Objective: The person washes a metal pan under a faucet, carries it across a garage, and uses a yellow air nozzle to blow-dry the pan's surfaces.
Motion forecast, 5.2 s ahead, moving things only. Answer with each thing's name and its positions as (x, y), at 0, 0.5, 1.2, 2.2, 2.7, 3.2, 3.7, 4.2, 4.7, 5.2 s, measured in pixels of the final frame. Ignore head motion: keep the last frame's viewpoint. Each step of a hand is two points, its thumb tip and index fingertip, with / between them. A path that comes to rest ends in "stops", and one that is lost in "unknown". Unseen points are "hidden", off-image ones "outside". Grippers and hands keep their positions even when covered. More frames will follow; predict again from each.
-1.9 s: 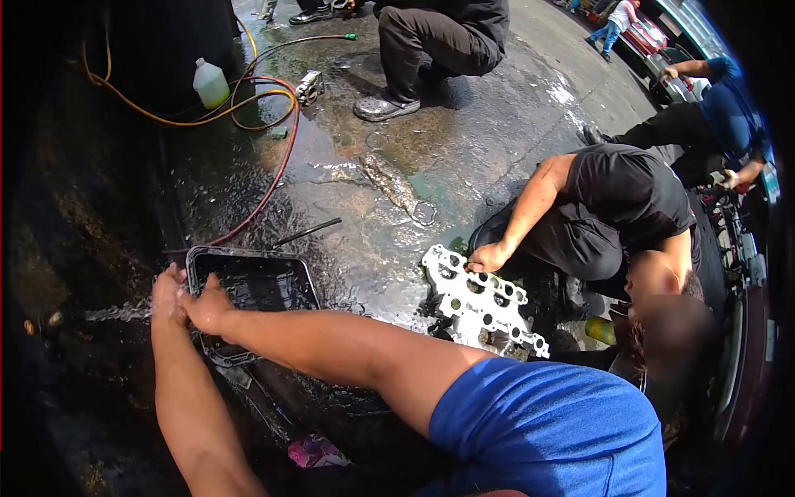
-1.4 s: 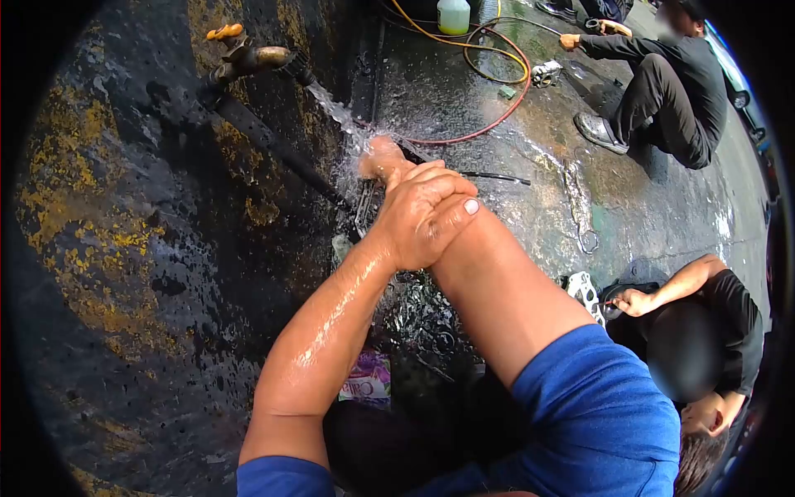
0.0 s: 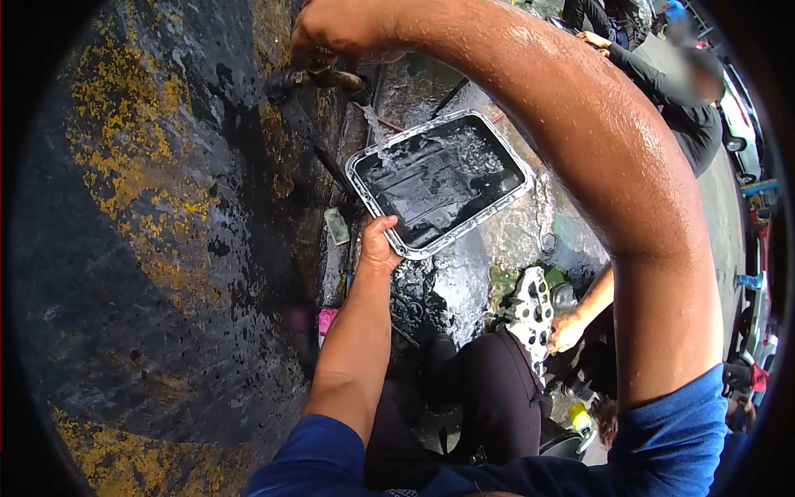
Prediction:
black metal oil pan with attached tube: (439, 183) (424, 222) (476, 223) (465, 195) (425, 201) (409, 225) (376, 239) (371, 236) (363, 234) (369, 243)
left hand: (392, 217)/(399, 199) (387, 269)/(394, 247) (368, 140)/(351, 150) (416, 105)/(425, 109) (417, 120)/(409, 121) (346, 216)/(361, 232) (332, 230)/(349, 239) (329, 232)/(346, 237) (330, 243)/(344, 247) (333, 264)/(340, 269)
right hand: (345, 50)/(316, 44) (471, 215)/(491, 236) (525, 253)/(523, 244) (406, 198)/(443, 187) (438, 165)/(449, 175) (426, 168)/(441, 185) (399, 176)/(416, 193) (397, 172)/(410, 188) (396, 176)/(409, 182) (309, 57)/(287, 53)

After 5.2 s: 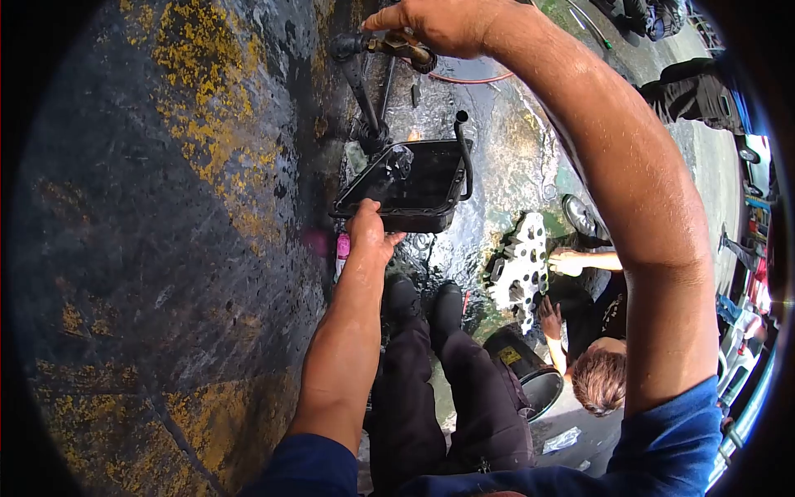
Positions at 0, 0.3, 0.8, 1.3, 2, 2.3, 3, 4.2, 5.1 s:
black metal oil pan with attached tube: (405, 184) (399, 199) (431, 241) (492, 329) (503, 470) outside outside (673, 459) (703, 433)
left hand: (374, 202)/(376, 205) (373, 232)/(364, 224) (397, 277)/(376, 259) (474, 337)/(451, 318) (494, 463)/(488, 460) outside outside (681, 459)/(683, 453) (708, 422)/(708, 420)
right hand: (401, 40)/(373, 27) (378, 47)/(415, 27) (506, 277)/(514, 238) (507, 359)/(507, 350) (505, 487)/(501, 478) outside outside (667, 468)/(665, 465) (702, 438)/(699, 438)

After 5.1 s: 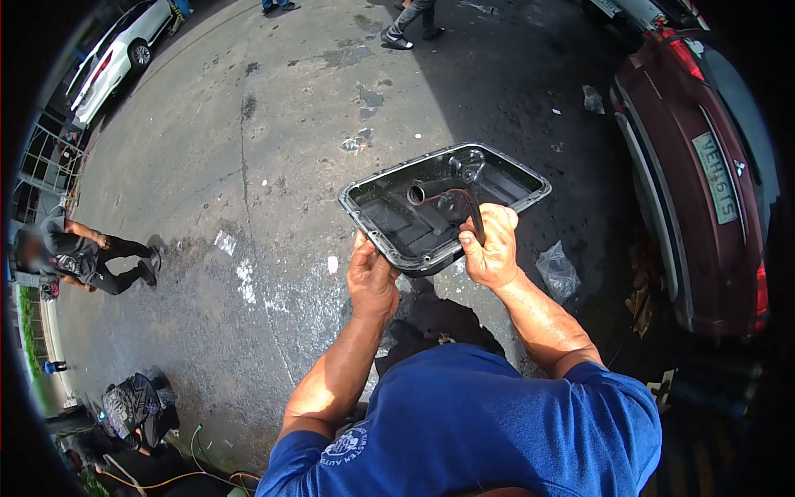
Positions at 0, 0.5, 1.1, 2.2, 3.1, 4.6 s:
black metal oil pan with attached tube: (441, 205) (423, 136) (309, 74) (293, 47) (258, 23) outside
left hand: (386, 251)/(383, 236) (377, 182)/(383, 176) (289, 117)/(287, 107) (199, 106)/(193, 117) (195, 51)/(196, 50) (184, 29)/(184, 32)
right hand: (460, 234)/(467, 229) (431, 183)/(437, 166) (330, 115)/(331, 87) (302, 32)/(312, 39) (264, 16)/(267, 21) outside

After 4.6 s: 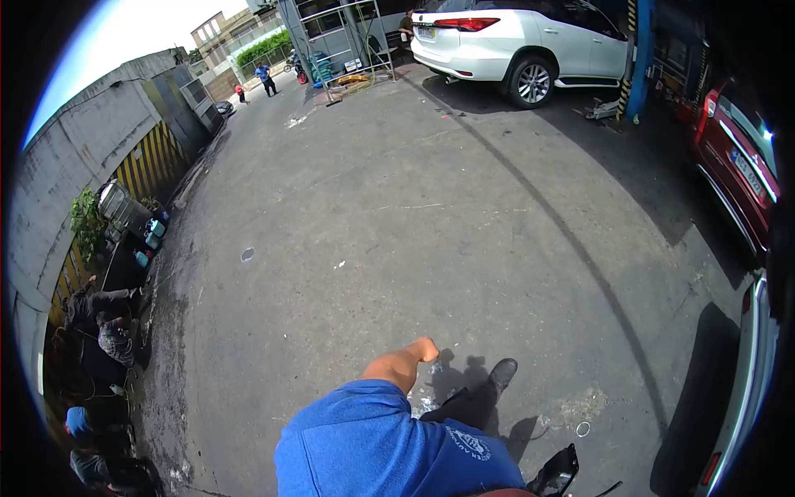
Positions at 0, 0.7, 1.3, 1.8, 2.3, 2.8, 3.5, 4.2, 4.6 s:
black metal oil pan with attached tube: (555, 473) (653, 348) (704, 261) (731, 216) (757, 220) hidden hidden hidden hidden
left hand: (436, 356)/(431, 354) (606, 216)/(600, 216) (636, 169)/(635, 172) (719, 188)/(713, 191) (748, 210)/(749, 216) (771, 236)/(771, 242) unknown
right hand: (568, 466)/(554, 479) (668, 355)/(660, 370) (714, 266)/(709, 276) (740, 220)/(737, 228) (762, 218)/(762, 224) unknown

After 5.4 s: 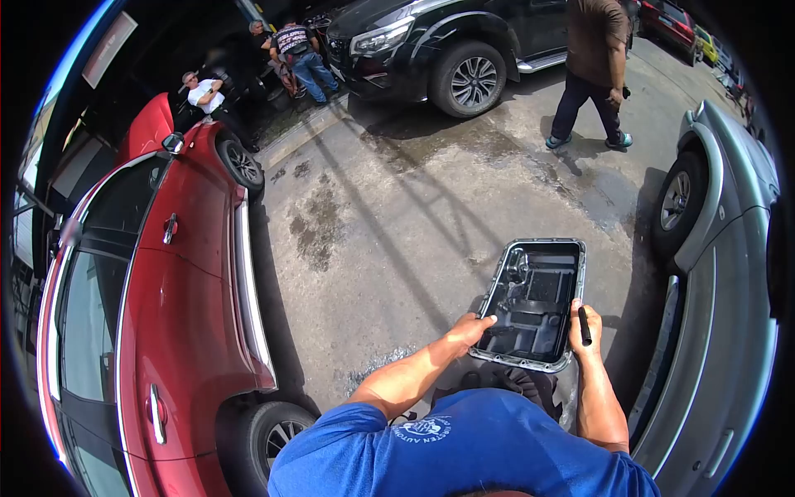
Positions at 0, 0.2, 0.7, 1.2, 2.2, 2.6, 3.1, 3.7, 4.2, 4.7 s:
black metal oil pan with attached tube: (530, 302) (577, 238) (594, 120) (597, 72) (626, 39) (649, 48) (652, 37) (666, 36) (664, 26) (659, 23)
left hand: (492, 318)/(492, 325) (542, 249)/(543, 258) (568, 123)/(569, 130) (583, 65)/(578, 73) (615, 39)/(615, 41) (638, 47)/(638, 48) (644, 36)/(645, 37) (661, 31)/(663, 35) (658, 23)/(660, 25) (653, 21)/(655, 23)
right hand: (575, 300)/(576, 325) (609, 239)/(607, 261) (611, 116)/(612, 130) (619, 74)/(620, 83) (633, 37)/(634, 40) (657, 49)/(656, 51) (658, 37)/(658, 39) (675, 41)/(674, 44) (671, 29)/(670, 31) (666, 25)/(665, 27)

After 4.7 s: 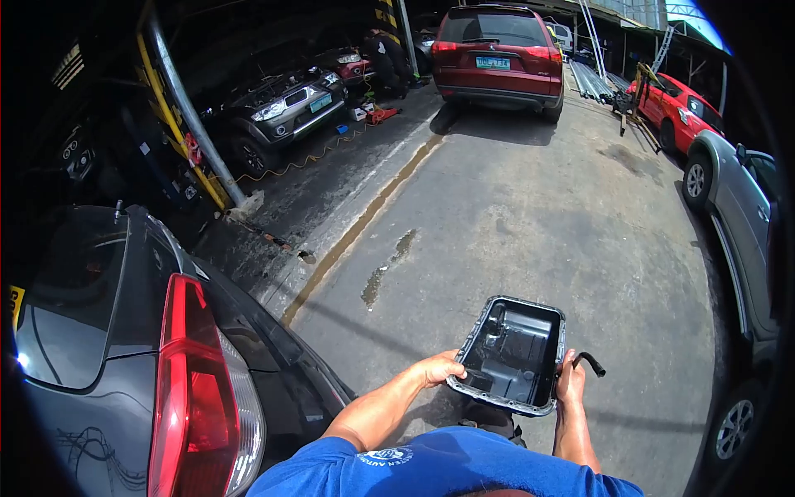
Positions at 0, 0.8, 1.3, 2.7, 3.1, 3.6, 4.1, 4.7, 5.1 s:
black metal oil pan with attached tube: (511, 354) (341, 189) (298, 157) (312, 107) (332, 94) (358, 82) (381, 72) (393, 65) (392, 57)
left hand: (463, 375)/(478, 362) (324, 216)/(332, 212) (292, 164)/(284, 164) (307, 112)/(307, 110) (328, 97)/(328, 97) (355, 83)/(355, 84) (378, 72)/(377, 73) (392, 65)/(390, 66) (392, 57)/(389, 59)
right hand: (573, 348)/(559, 369) (360, 168)/(363, 178) (312, 145)/(315, 151) (319, 103)/(320, 106) (347, 92)/(352, 96) (380, 103)/(382, 106) (404, 76)/(406, 78) (422, 76)/(423, 78) (403, 60)/(404, 61)

